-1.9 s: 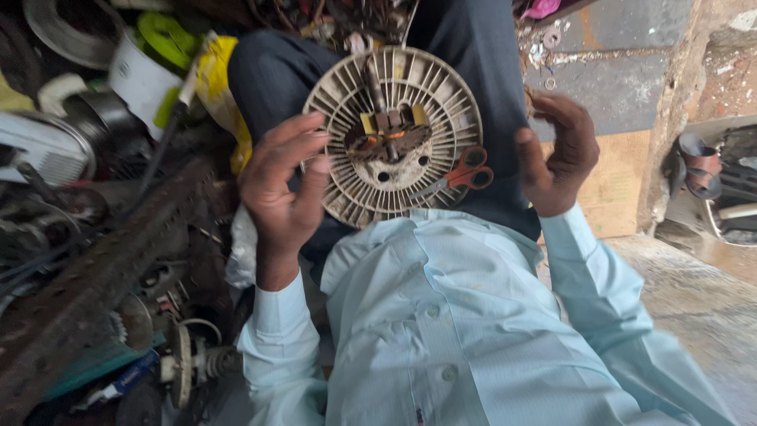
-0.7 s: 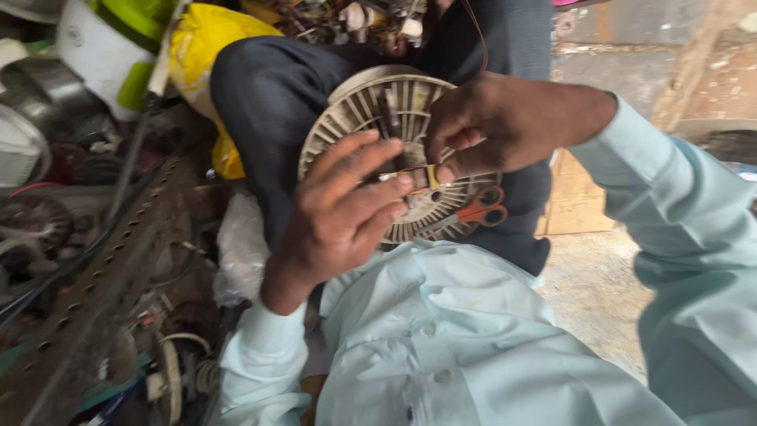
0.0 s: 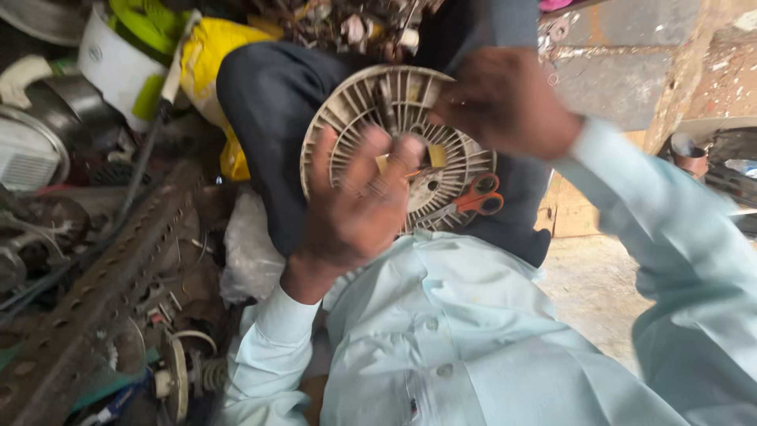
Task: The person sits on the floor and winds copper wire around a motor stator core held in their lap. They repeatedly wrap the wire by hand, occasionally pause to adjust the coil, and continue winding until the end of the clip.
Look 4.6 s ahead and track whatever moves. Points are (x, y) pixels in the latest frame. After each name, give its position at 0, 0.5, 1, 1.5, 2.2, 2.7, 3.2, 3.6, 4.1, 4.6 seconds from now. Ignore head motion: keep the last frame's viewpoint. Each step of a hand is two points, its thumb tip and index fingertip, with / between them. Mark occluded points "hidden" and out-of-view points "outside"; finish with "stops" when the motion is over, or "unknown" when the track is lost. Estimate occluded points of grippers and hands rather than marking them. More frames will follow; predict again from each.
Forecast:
motor stator core with shaft: (410, 161) (395, 156) (387, 174) (379, 157) (382, 177) (481, 204) (374, 117) (376, 108) (376, 117) (371, 156)
left hand: (411, 194)/(406, 188) (410, 182)/(404, 169) (377, 166)/(383, 154) (379, 120)/(374, 105) (378, 172)/(385, 165) (292, 108)/(291, 101) (314, 68)/(299, 54) (335, 63)/(320, 39) (354, 120)/(347, 102) (348, 153)/(345, 141)
right hand: (443, 116)/(444, 101) (478, 182)/(462, 164) (440, 228)/(433, 216) (417, 178)/(397, 166) (447, 222)/(432, 213) (607, 112)/outside outside (672, 178)/outside outside (389, 174)/(386, 154)

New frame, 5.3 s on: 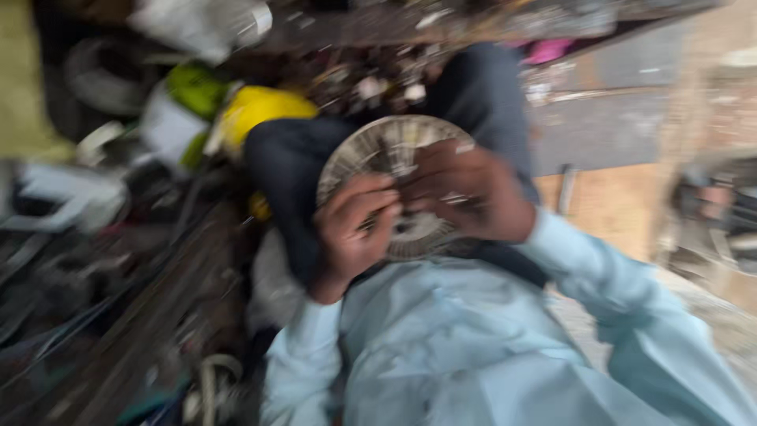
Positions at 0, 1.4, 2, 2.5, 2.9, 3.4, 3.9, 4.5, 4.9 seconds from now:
motor stator core with shaft: (402, 195) (410, 196) (412, 190) (419, 180) (408, 192) (405, 191) (403, 186) (409, 188) (404, 183)
left hand: (394, 202)/(391, 193) (365, 183)/(356, 174) (413, 159)/(397, 155) (403, 186)/(398, 178) (406, 215)/(416, 194) (397, 176)/(401, 165) (377, 155)/(372, 147) (391, 156)/(390, 148) (403, 145)/(385, 133)
right hand: (419, 212)/(415, 198) (439, 170)/(431, 169) (417, 101)/(420, 94) (408, 133)/(410, 118) (462, 236)/(454, 224) (454, 244)/(455, 238) (433, 230)/(420, 223) (447, 245)/(442, 237) (409, 111)/(406, 103)

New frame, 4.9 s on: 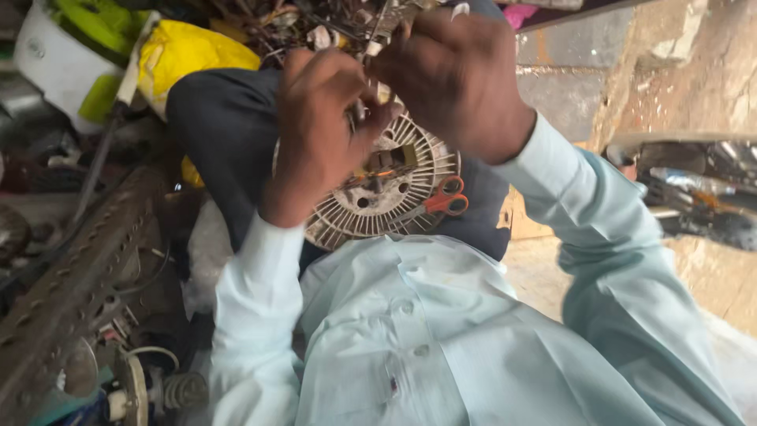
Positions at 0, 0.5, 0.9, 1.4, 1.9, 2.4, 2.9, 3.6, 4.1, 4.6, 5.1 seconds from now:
motor stator core with shaft: (388, 161) (409, 171) (378, 171) (398, 169) (389, 167) (390, 156) (394, 166) (384, 164) (383, 158) (398, 158) (393, 163)
thin copper wire: hidden hidden hidden hidden hidden hidden hidden hidden hidden (390, 52) (410, 59)
left hand: (390, 118)/(371, 105) (415, 158)/(400, 149) (400, 196)/(402, 170) (387, 178)/(385, 167) (358, 135)/(356, 127) (395, 123)/(384, 108) (399, 122)/(379, 123) (377, 125)/(371, 115) (383, 128)/(373, 117) (409, 128)/(387, 123) (393, 159)/(384, 147)
right hand: (398, 81)/(396, 71) (418, 79)/(419, 77) (455, 152)/(448, 139) (443, 239)/(424, 222) (412, 227)/(405, 218) (410, 119)/(403, 108) (398, 92)/(402, 88) (416, 197)/(419, 188) (412, 119)/(403, 111) (413, 85)/(414, 77) (398, 90)/(400, 84)

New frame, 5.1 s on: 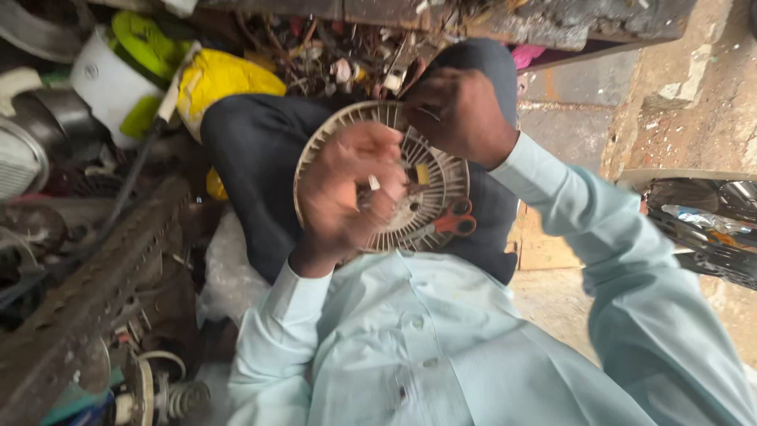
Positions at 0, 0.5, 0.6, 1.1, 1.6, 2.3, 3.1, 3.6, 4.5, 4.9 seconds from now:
motor stator core with shaft: (400, 178) (408, 171) (408, 178) (401, 171) (396, 180) (393, 191) (400, 171) (395, 174) (396, 175) (382, 176)
thin copper wire: (418, 80) (435, 87) (435, 88) (435, 93) (423, 195) hidden hidden (422, 206) (407, 78) hidden
left hand: (400, 174)/(392, 162) (412, 198)/(413, 185) (412, 145)/(399, 137) (397, 197)/(393, 191) (387, 150)/(385, 141) (410, 223)/(410, 189) (405, 201)/(406, 196) (374, 124)/(372, 113) (385, 208)/(380, 194) (378, 194)/(373, 184)
right hand: (406, 109)/(408, 103) (425, 136)/(422, 125) (419, 110)/(414, 100) (432, 171)/(423, 166) (427, 240)/(425, 232) (469, 113)/(480, 105) (479, 159)/(479, 142) (438, 216)/(437, 207) (411, 90)/(412, 67) (386, 199)/(385, 179)

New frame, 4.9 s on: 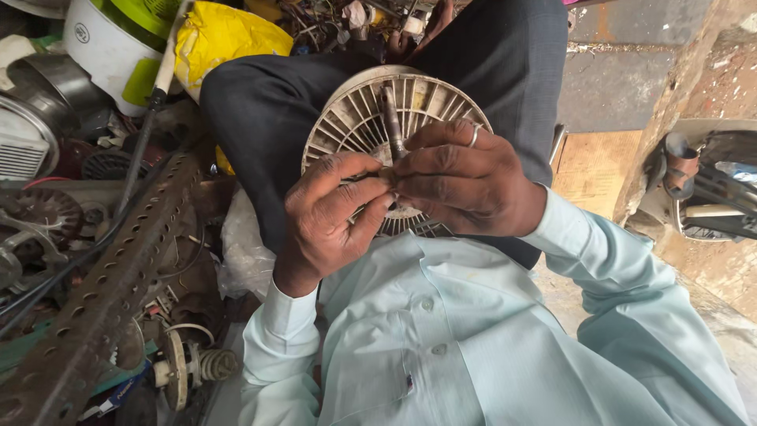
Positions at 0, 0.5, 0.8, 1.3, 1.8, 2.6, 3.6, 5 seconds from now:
motor stator core with shaft: (396, 175) (398, 170) (405, 174) (407, 178) (415, 171) (418, 164) (412, 186) (411, 172)
thin copper wire: hidden hidden hidden hidden hidden (416, 80) hidden (495, 26)
left hand: (391, 194)/(385, 183) (396, 187)/(393, 178) (399, 192)/(395, 178) (403, 194)/(398, 184) (408, 192)/(402, 178) (417, 116)/(401, 107) (416, 208)/(417, 205) (421, 196)/(414, 192)
right hand: (401, 202)/(399, 184) (404, 200)/(400, 184) (415, 194)/(414, 177) (414, 201)/(415, 184) (444, 185)/(449, 170) (427, 74)/(421, 67) (500, 151)/(500, 141) (466, 95)/(476, 85)

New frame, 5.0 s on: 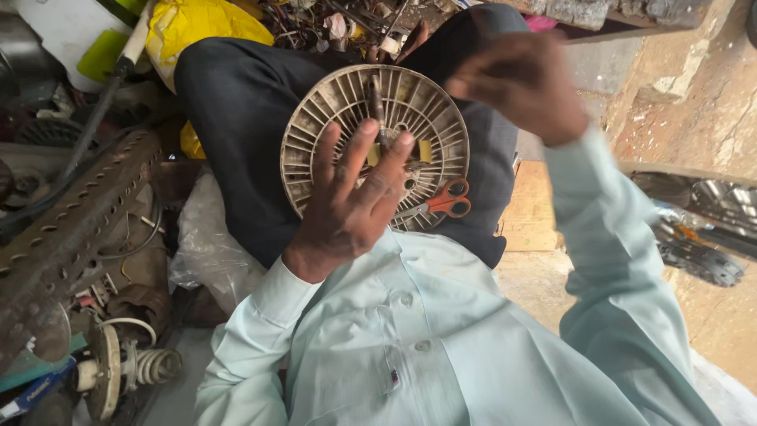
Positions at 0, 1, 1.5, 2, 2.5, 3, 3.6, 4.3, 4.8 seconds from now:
motor stator core with shaft: (396, 154) (393, 142) (383, 151) (398, 147) (412, 145) (417, 138) (409, 167) (408, 181) (408, 180)
thin copper wire: (479, 30) hidden hidden hidden hidden (457, 35) (443, 61) (455, 50) (410, 168)
left hand: (403, 178)/(398, 173) (376, 99)/(374, 92) (390, 115)/(383, 100) (406, 102)/(397, 91) (409, 117)/(398, 110) (424, 162)/(427, 151) (407, 203)/(407, 192) (412, 209)/(410, 201) (400, 195)/(393, 175)
right hand: (450, 90)/(459, 83) (416, 193)/(404, 182) (398, 136)/(401, 117) (431, 57)/(440, 51) (411, 72)/(411, 59) (420, 104)/(424, 94) (418, 122)/(425, 112) (433, 124)/(436, 114) (419, 208)/(416, 159)

